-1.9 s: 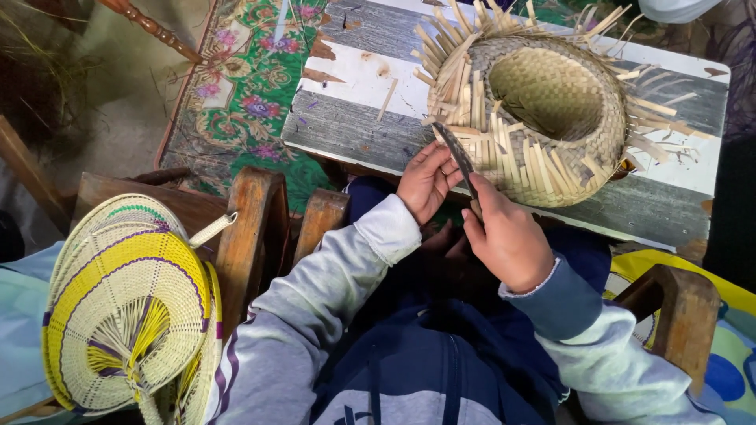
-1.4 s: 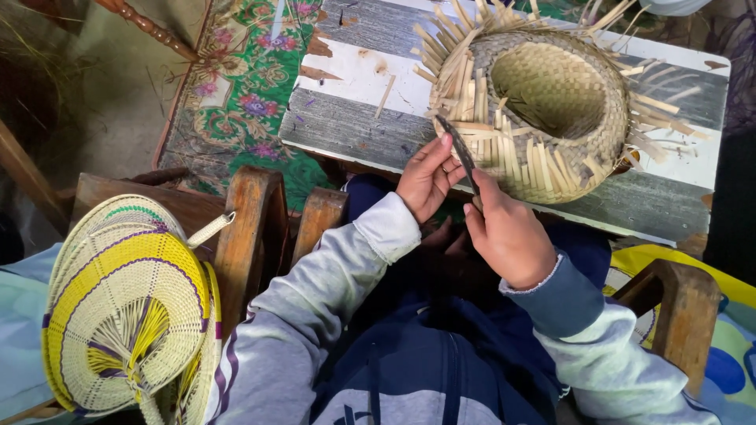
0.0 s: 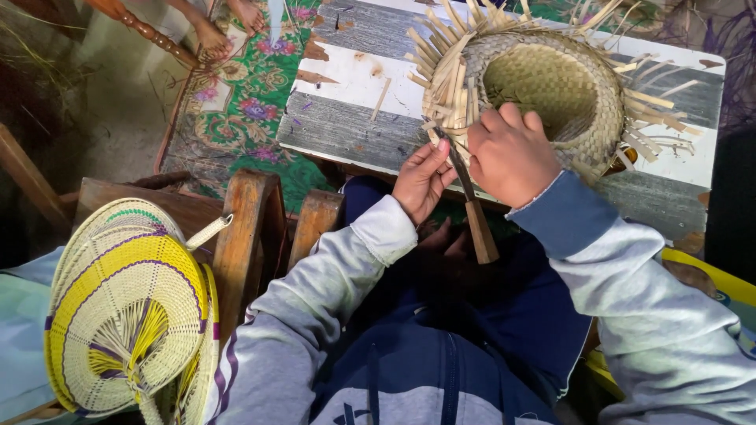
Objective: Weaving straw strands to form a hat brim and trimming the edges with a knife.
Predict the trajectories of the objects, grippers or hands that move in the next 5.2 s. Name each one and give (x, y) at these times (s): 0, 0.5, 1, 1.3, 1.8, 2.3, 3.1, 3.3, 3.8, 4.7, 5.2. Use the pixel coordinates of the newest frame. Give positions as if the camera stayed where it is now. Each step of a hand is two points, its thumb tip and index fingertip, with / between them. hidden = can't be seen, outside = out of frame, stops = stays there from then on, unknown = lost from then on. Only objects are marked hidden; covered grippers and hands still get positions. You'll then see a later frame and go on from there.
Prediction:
curved knife with wooden handle: (468, 192) (466, 193) (465, 191) (465, 192) (465, 197) (463, 204) (480, 181) (484, 178) (479, 177) stops
left hand: (444, 143)/(452, 141) (443, 141)/(449, 138) (441, 140)/(448, 138) (440, 140)/(446, 138) (438, 151)/(445, 151) (438, 158)/(445, 155) (446, 160)/(455, 156) (441, 150)/(454, 145) (446, 156)/(452, 143) (443, 158)/(452, 150) (443, 157)/(447, 158)
right hand: (471, 160)/(481, 150) (469, 137)/(453, 132) (455, 137)/(462, 138) (449, 134)/(453, 129) (443, 134)/(445, 132) (472, 94)/(473, 93) (473, 216)/(484, 171) (489, 214)/(492, 176) (491, 212)/(487, 180) stops

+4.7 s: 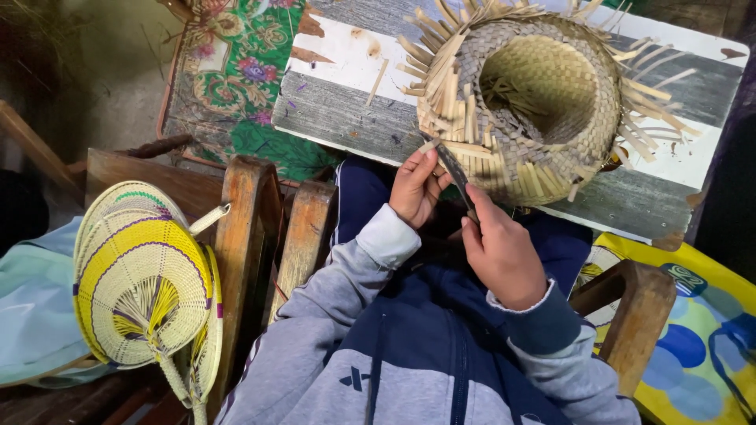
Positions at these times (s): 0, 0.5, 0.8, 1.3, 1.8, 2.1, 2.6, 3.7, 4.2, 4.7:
right hand: (469, 218)/(469, 186) (466, 218)/(468, 187) (484, 203)/(483, 190) (489, 158)/(473, 153) (450, 149)/(436, 149) (449, 132)/(424, 121) (452, 120)/(442, 105) (476, 223)/(480, 185) (480, 233)/(481, 193) (473, 226)/(475, 190)

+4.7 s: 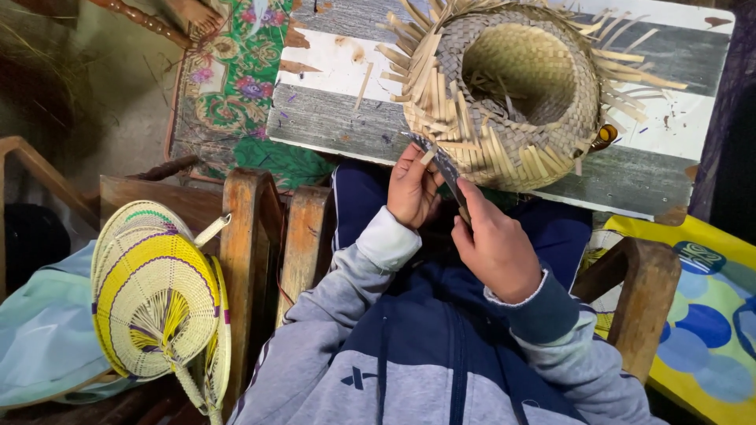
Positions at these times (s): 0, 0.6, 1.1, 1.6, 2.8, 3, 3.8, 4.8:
left hand: (429, 152)/(434, 146) (424, 157)/(425, 159) (418, 162)/(422, 165) (419, 164)/(423, 168) (415, 155)/(428, 150) (408, 152)/(425, 148) (415, 155)/(424, 153) (410, 154)/(417, 156)
right hand: (461, 216)/(460, 180) (455, 223)/(452, 189) (450, 225)/(447, 191) (451, 224)/(448, 188) (454, 222)/(452, 186) stops

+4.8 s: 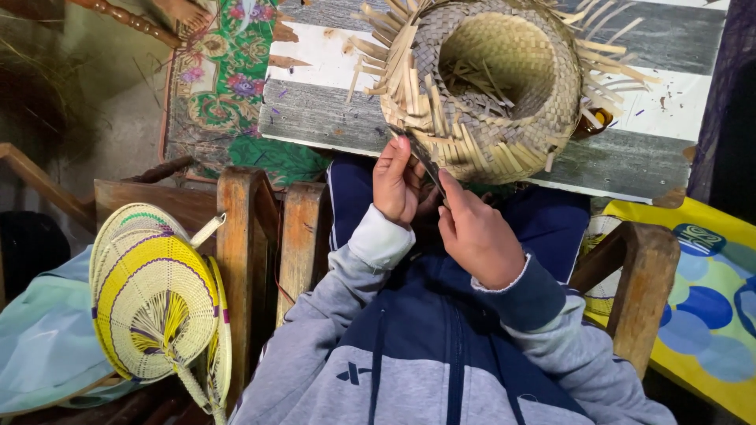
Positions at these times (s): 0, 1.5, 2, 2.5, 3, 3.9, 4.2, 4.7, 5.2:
woven straw hat: (484, 83) (475, 79) (477, 80) (479, 83) (469, 89) (454, 93) (463, 90) (463, 97) (456, 97)
curved knife with wooden handle: (432, 172) (430, 192) (427, 191) (433, 193) (405, 190) (374, 194) (391, 200) (402, 205) (635, 157)
left hand: (401, 145)/(408, 147) (397, 140)/(405, 146) (395, 140)/(405, 146) (398, 148)/(407, 151) (378, 139)/(393, 133) (350, 144)/(366, 145) (362, 140)/(382, 129) (351, 153)/(372, 138) (367, 145)/(372, 135)
right hand: (444, 209)/(441, 171) (434, 137)/(426, 140) (396, 136)/(393, 134) (393, 110)/(376, 103) (526, 68)/(539, 27) (511, 226)/(506, 223) (461, 234)/(459, 222) (399, 249)/(394, 232) (598, 159)/(627, 160)

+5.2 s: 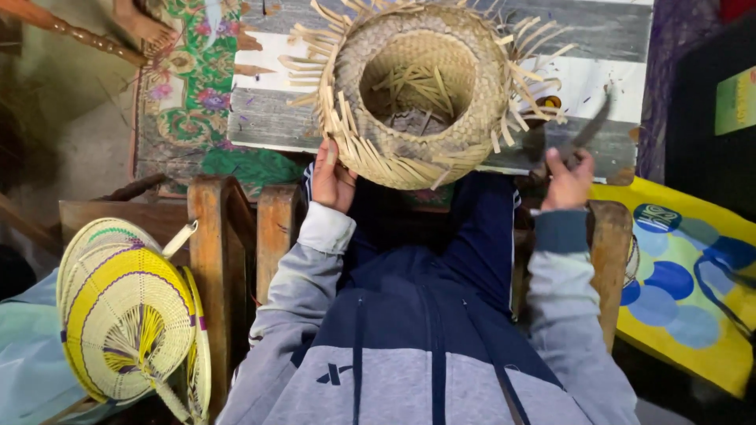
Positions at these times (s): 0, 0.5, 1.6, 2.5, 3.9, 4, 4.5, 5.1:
woven straw hat: (413, 92) (419, 92) (401, 77) (387, 76) (389, 84) (391, 82) (392, 85) (396, 86)
curved knife with wooden handle: (581, 138) (550, 127) stops
left hand: (332, 143)/(336, 134) (336, 142)/(339, 131) (387, 158)/(377, 151) (395, 158)/(395, 153) (408, 163)/(405, 163) (408, 166)/(406, 167) (412, 160)/(410, 163) (416, 173)/(415, 169)
right hand: (552, 144)/(578, 143) (491, 165)/(512, 164) (437, 153)/(443, 162) (401, 167)/(415, 180) (416, 157)/(415, 159) (420, 156)/(420, 162) (411, 165)/(424, 169) (416, 170)/(431, 171)

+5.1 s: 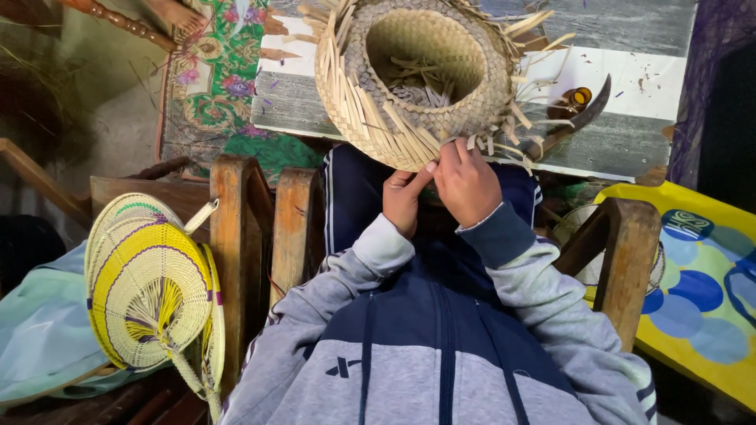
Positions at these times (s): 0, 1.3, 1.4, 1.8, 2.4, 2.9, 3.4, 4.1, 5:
woven straw hat: (417, 73) (410, 87) (406, 84) (408, 80) (415, 83) (422, 84) (421, 78) (431, 74) (430, 75)
left hand: (433, 162)/(432, 159) (412, 187)/(407, 177) (421, 204)/(417, 197) (404, 137)/(403, 126) (417, 141)/(415, 127) (421, 139)/(415, 125) (424, 140)/(419, 128) (420, 128)/(418, 120) (437, 132)/(436, 126)
right hand: (433, 159)/(448, 162) (414, 139)/(412, 131) (415, 138)/(413, 133) (416, 132)/(418, 129) (438, 129)/(437, 124) (431, 134)/(433, 129) (436, 129)/(437, 130) (436, 131)/(437, 128) (449, 125)/(450, 119)

